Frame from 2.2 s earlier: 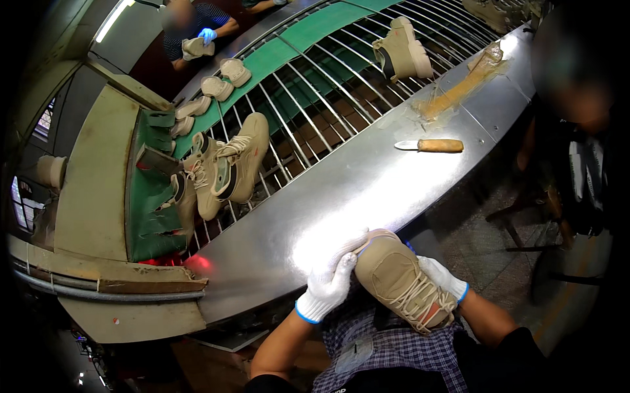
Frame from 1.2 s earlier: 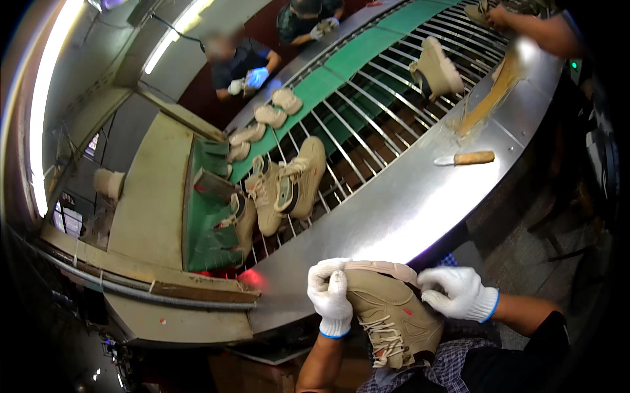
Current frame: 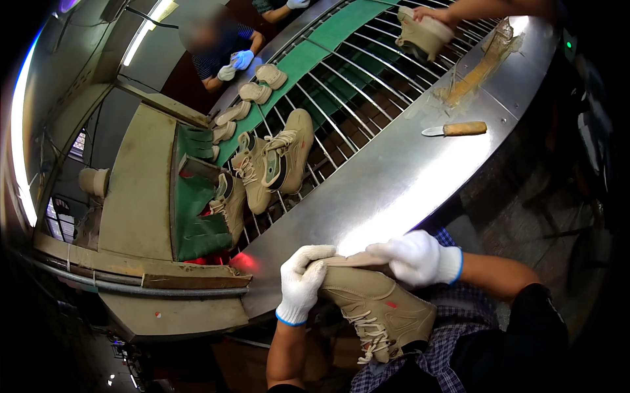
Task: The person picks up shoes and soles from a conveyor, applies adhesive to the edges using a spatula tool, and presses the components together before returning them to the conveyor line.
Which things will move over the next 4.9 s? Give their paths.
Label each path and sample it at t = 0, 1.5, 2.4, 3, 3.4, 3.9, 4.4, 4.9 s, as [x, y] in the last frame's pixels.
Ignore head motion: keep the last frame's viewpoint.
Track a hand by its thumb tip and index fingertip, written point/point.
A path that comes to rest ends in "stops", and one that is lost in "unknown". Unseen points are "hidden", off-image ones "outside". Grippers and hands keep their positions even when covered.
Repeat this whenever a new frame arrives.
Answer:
tan lace-up shoe with sole: [376, 307] [440, 266] [419, 291] [417, 289] [419, 292] [391, 298] [382, 312] [394, 281]
left hand: [324, 263]/[329, 250] [408, 290]/[393, 262] [395, 238]/[396, 228] [397, 270]/[395, 239] [396, 281]/[404, 246] [375, 261]/[371, 263] [324, 285]/[348, 271] [318, 222]/[344, 227]
right hand: [394, 261]/[373, 243] [462, 174]/[441, 167] [424, 248]/[405, 214] [426, 238]/[409, 214] [428, 244]/[412, 204] [386, 253]/[379, 169] [381, 302]/[381, 233] [426, 321]/[421, 267]

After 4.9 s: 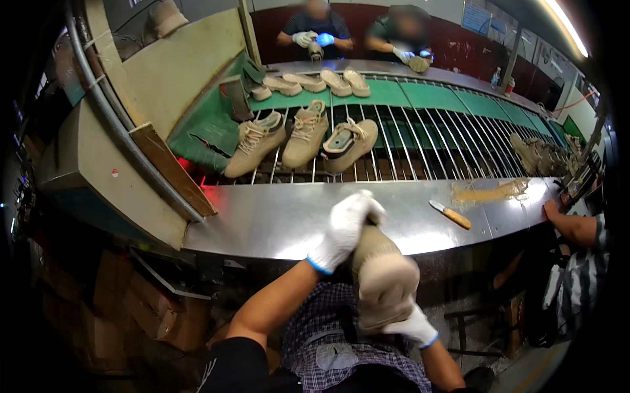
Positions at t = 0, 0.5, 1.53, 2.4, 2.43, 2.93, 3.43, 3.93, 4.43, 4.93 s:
tan lace-up shoe with sole: [382, 280] [370, 287] [374, 281] [372, 298] [372, 296] [331, 202] [330, 227] [344, 227] stops
wooden-handled spatula knife: [451, 214] [451, 214] [451, 214] [451, 214] [451, 214] [425, 201] [458, 206] [367, 215] [352, 212] [368, 210]
left hand: [369, 200]/[380, 216] [367, 241]/[369, 246] [373, 322]/[364, 292] [348, 307]/[346, 256] [349, 296]/[347, 251] [292, 192]/[282, 184] [296, 275]/[290, 264] [330, 261]/[312, 209] [330, 259]/[319, 209] [324, 261]/[314, 211]
right hand: [385, 329]/[386, 288] [362, 361]/[368, 316] [378, 322]/[388, 281] [369, 336]/[374, 292] [369, 333]/[373, 289] [419, 204]/[420, 189] [452, 198]/[450, 198] [369, 222]/[383, 214] [350, 233]/[368, 230] [372, 217]/[385, 214]

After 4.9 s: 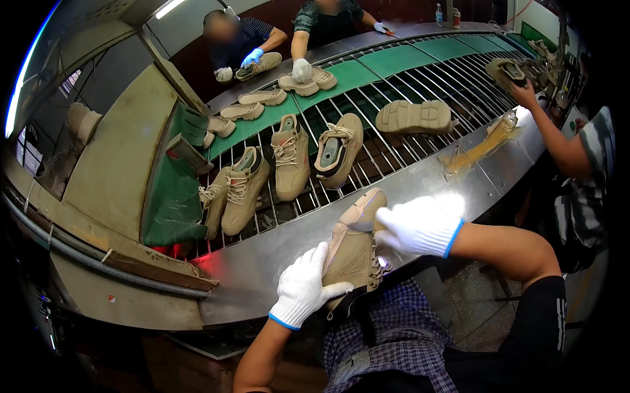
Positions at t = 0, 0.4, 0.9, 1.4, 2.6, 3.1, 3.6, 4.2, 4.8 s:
tan lace-up shoe with sole: [354, 248] [364, 249] [358, 238] [343, 261] [345, 254] [352, 254] [324, 289] [313, 280] [311, 279]
wooden-handled spatula knife: [376, 226] [428, 201] [429, 200] [393, 230] [410, 210] stops
left hand: [350, 287]/[323, 243] [374, 247]/[348, 204] [348, 252]/[321, 189] [336, 287]/[310, 249] [326, 294]/[316, 260] [325, 280]/[322, 264] [358, 317]/[366, 309] [339, 317]/[348, 301] [334, 316]/[343, 300]
right hand: [382, 232]/[394, 222] [424, 207]/[433, 198] [428, 212]/[433, 197] [389, 244]/[394, 229] [403, 224]/[413, 214] [355, 225]/[357, 199] [356, 274]/[367, 248] [354, 282]/[360, 265] [338, 270]/[334, 253]

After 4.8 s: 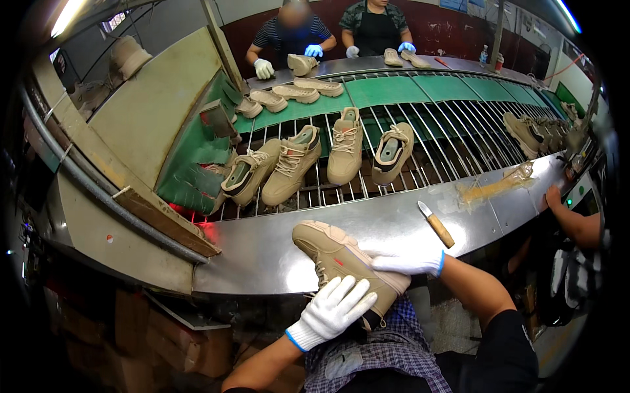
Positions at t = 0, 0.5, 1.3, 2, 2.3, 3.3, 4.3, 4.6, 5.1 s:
tan lace-up shoe with sole: [349, 265] [385, 211] [387, 237] [373, 289] [361, 288] [449, 147] hidden hidden hidden
left hand: [357, 309]/[373, 292] [383, 254]/[351, 199] [373, 270]/[358, 221] [361, 328]/[371, 313] [364, 339]/[380, 331] [282, 262]/[271, 253] [297, 342]/[291, 340] [312, 358]/[316, 362] [318, 343]/[320, 347]
right hand: [370, 263]/[363, 248] [414, 198]/[413, 167] [376, 200]/[373, 204] [399, 278]/[384, 272] [392, 307]/[367, 289] [335, 259]/[333, 254] [423, 286]/[423, 275] [415, 287]/[414, 280] [421, 276]/[420, 275]

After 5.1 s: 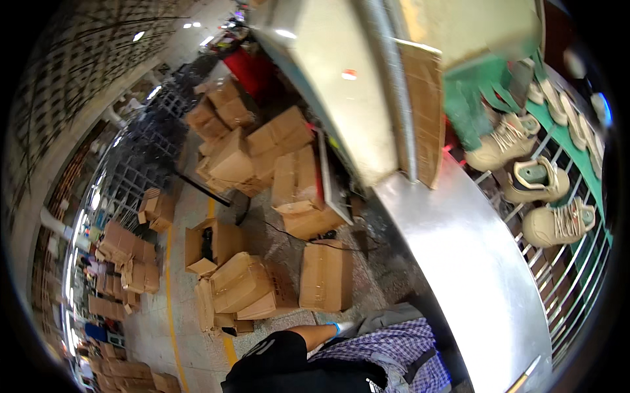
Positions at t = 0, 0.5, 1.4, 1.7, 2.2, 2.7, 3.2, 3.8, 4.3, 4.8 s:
beige rubber sole: [574, 123] [574, 123] [574, 123] [574, 123] [574, 123] [574, 123] [574, 123] [578, 166] [588, 170] [458, 258]
left hand: [373, 324]/[369, 325] [378, 339]/[376, 338] [412, 324]/[420, 309] [494, 322]/[512, 305] [583, 220]/[591, 199] [587, 215]/[592, 200] [535, 330]/[544, 329] [564, 197]/[567, 172] [579, 224]/[580, 192] [421, 324]/[427, 309]
right hand: [464, 383]/[464, 380] outside outside [526, 334]/[525, 323] [519, 310]/[523, 296] [522, 308]/[523, 293] unknown

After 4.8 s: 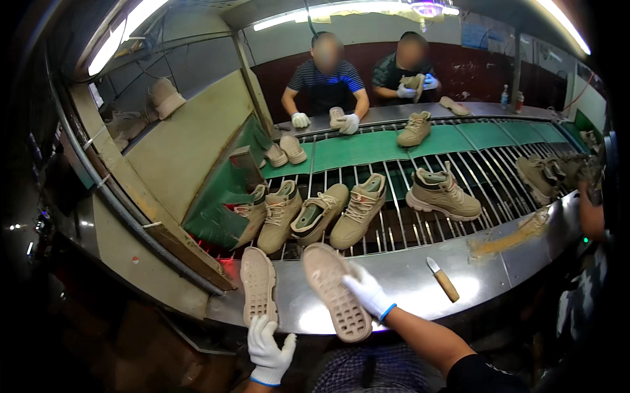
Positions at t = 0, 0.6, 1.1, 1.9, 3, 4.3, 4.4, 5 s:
tan lace-up shoe upper: [358, 212] [361, 217] [388, 227] [420, 227] [418, 345] [399, 376] [400, 376] [405, 373]
beige rubber sole: [337, 292] [330, 297] [327, 295] [328, 296] [350, 315] [409, 333] [410, 333] [414, 329]
left hand: [290, 335]/[274, 323] [329, 306]/[312, 295] [325, 307]/[315, 298] [322, 301]/[300, 288] [328, 271]/[336, 262] [386, 336]/[400, 323] [386, 336]/[400, 323] [399, 344]/[406, 325]
right hand: [345, 276]/[352, 261] [364, 183]/[367, 172] [383, 206]/[402, 210] [426, 230]/[437, 193] [428, 338]/[418, 331] [421, 365]/[399, 361] stops

